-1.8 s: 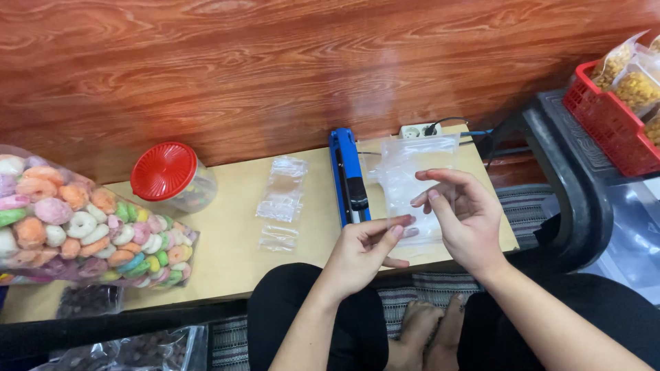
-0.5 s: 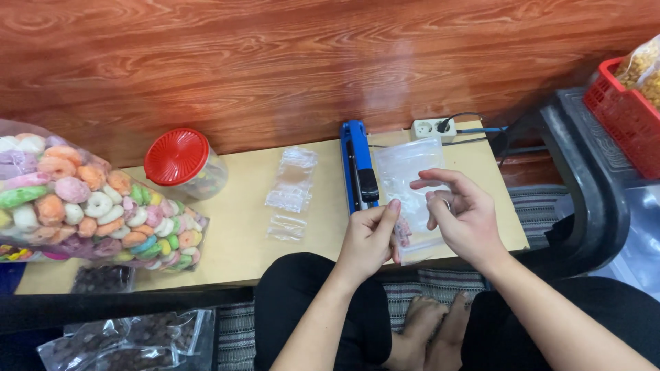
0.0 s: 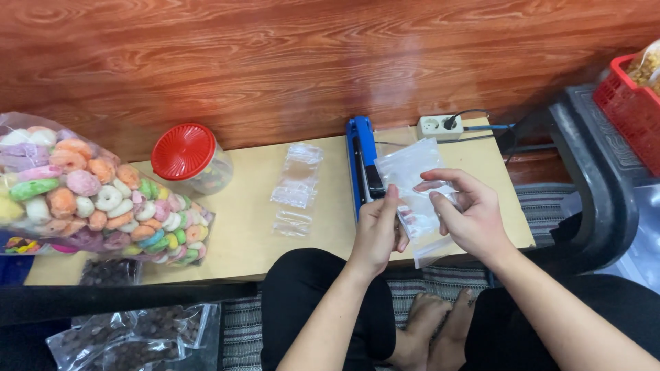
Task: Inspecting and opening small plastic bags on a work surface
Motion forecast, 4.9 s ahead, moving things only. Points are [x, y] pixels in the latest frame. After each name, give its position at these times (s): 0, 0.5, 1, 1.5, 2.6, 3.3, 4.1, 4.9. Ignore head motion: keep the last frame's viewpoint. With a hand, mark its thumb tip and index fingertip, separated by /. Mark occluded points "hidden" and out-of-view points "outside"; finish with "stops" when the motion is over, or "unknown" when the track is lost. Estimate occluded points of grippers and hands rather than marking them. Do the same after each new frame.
clear plastic zip bag: [425, 222] [423, 230] [414, 235] [364, 177] [438, 154] [402, 156] [403, 173] [422, 188]
left hand: [395, 188]/[409, 220] [377, 184]/[397, 212] [365, 185]/[373, 216] [387, 192]/[383, 207] [398, 170]/[427, 148] [434, 169]/[421, 160] [384, 149]/[415, 143] [424, 172]/[425, 153]
right hand: [435, 195]/[425, 176] [432, 204]/[421, 186] [422, 214]/[414, 172] [422, 192]/[428, 160] [435, 206]/[431, 193] [440, 194]/[441, 193] [440, 228]/[407, 188] [444, 236]/[413, 197]

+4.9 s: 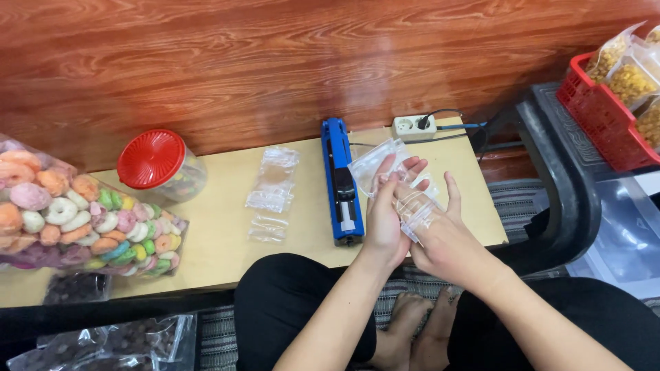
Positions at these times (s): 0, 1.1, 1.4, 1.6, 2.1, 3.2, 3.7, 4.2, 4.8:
clear plastic zip bag: [394, 191] [402, 179] [396, 179] [390, 178] [394, 180] [391, 182] [401, 139] [401, 150] [405, 161]
left hand: [395, 175]/[397, 156] [412, 189]/[407, 164] [397, 163]/[401, 149] [394, 165]/[395, 152] [399, 167]/[393, 148] [384, 169]/[399, 173] [407, 183]/[409, 189] [402, 180]/[404, 198] [406, 179]/[407, 205]
right hand: [417, 238]/[384, 200] [397, 239]/[389, 191] [393, 247]/[382, 197] [389, 247]/[377, 196] [393, 246]/[383, 193] [423, 211]/[428, 229] [437, 179]/[430, 183] [430, 181]/[425, 186] [412, 190]/[413, 196]

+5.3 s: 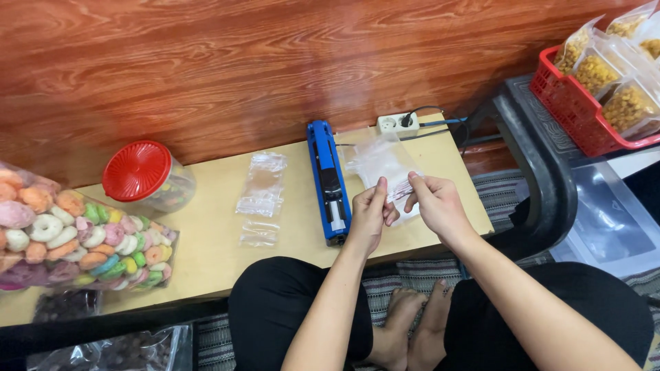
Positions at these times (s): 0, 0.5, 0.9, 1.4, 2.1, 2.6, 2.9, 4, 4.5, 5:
clear plastic zip bag: [385, 168] [385, 161] [377, 160] [377, 164] [379, 183] stops
clear plastic zip bag: [262, 187] [262, 187] [262, 187] [262, 187] [262, 187] [262, 187] [253, 191] [313, 150] [347, 128] [346, 177]
left hand: [384, 178]/[388, 206] [391, 180]/[392, 204] [384, 181]/[383, 206] [382, 179]/[380, 203] [326, 221]/[338, 227] [264, 191]/[243, 189] [265, 203]/[228, 194] [286, 174]/[294, 159] [303, 132]/[293, 119] [357, 157]/[357, 150]
right hand: [411, 175]/[404, 199] [396, 186]/[398, 192] [398, 174]/[396, 190] [405, 176]/[398, 186] [397, 173]/[416, 158] [409, 107]/[405, 112] [385, 120]/[373, 124] [354, 147]/[348, 121] [387, 122]/[384, 123] [366, 149]/[363, 151]

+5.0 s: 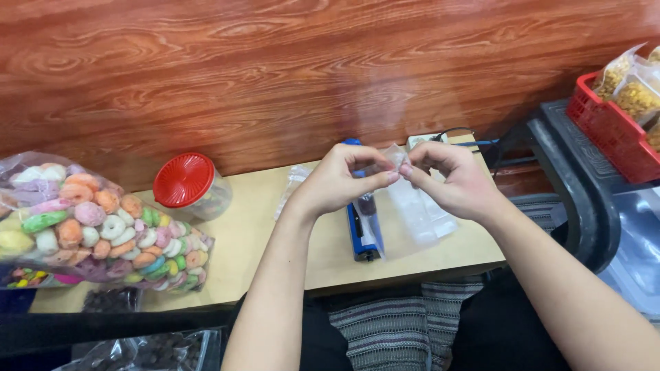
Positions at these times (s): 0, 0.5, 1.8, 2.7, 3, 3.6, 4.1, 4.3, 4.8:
clear plastic zip bag: [384, 196] [385, 175] [378, 199] [377, 121] [423, 138] [403, 155] [413, 164] [403, 185] [390, 216]
left hand: [397, 177]/[397, 171] [395, 166]/[383, 183] [371, 159]/[371, 160] [321, 117]/[318, 110] [382, 168]/[380, 151] [376, 145]/[376, 147] [366, 179]/[366, 160] [365, 198]/[366, 173] [366, 203]/[368, 180]
right hand: [405, 170]/[402, 172] [401, 160]/[402, 177] [386, 179]/[385, 196] [399, 161]/[376, 162] [414, 144]/[412, 149] [405, 169]/[421, 125] [429, 187]/[426, 138] [420, 207]/[415, 159] [400, 225]/[392, 183]

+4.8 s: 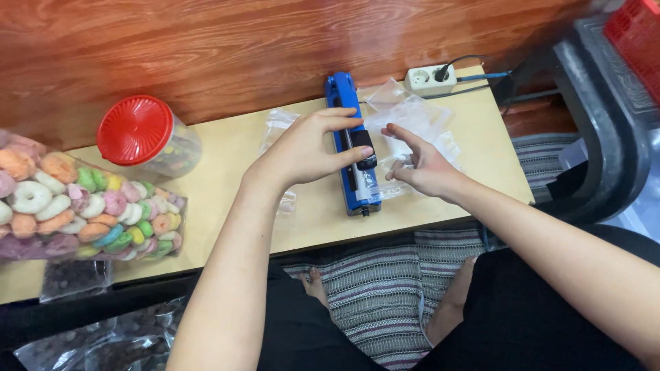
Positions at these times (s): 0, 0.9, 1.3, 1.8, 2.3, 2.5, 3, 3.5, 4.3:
left hand: [363, 152]/[363, 123] [366, 179]/[366, 141] [367, 186]/[366, 147] [368, 189]/[366, 150] [363, 191]/[363, 152] stops
right hand: [399, 175]/[390, 126] [392, 176]/[386, 130] [391, 176]/[388, 131] [389, 177]/[388, 130] [390, 177]/[388, 131] [387, 179]/[389, 131] [388, 150]/[382, 124] [387, 143]/[382, 119] [385, 144]/[382, 119]

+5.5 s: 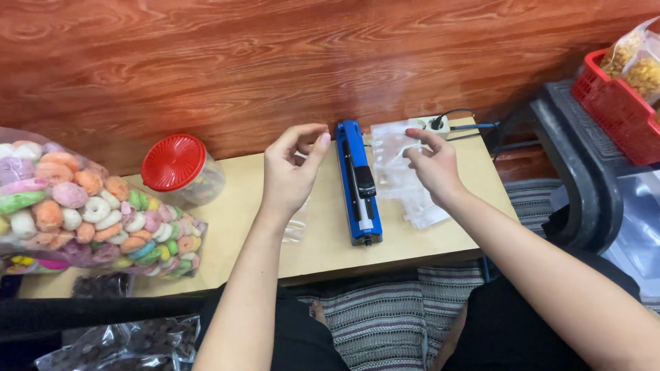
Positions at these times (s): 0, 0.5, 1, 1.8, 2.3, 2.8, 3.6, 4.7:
clear plastic zip bag: [400, 160] [407, 132] [400, 127] [402, 126] [406, 126] [407, 126] [407, 127] [396, 136]
left hand: [327, 138]/[325, 125] [364, 146]/[361, 135] [379, 156]/[377, 145] [378, 158]/[376, 155] [380, 169]/[375, 165] [384, 172]/[378, 173] [380, 172]/[374, 173] [369, 141]/[369, 143]
right hand: [407, 155]/[408, 130] [420, 130]/[424, 96] [412, 128]/[420, 96] [415, 126]/[421, 95] [418, 125]/[424, 92] [419, 122]/[427, 88] [419, 122]/[426, 89] [409, 134]/[412, 103]

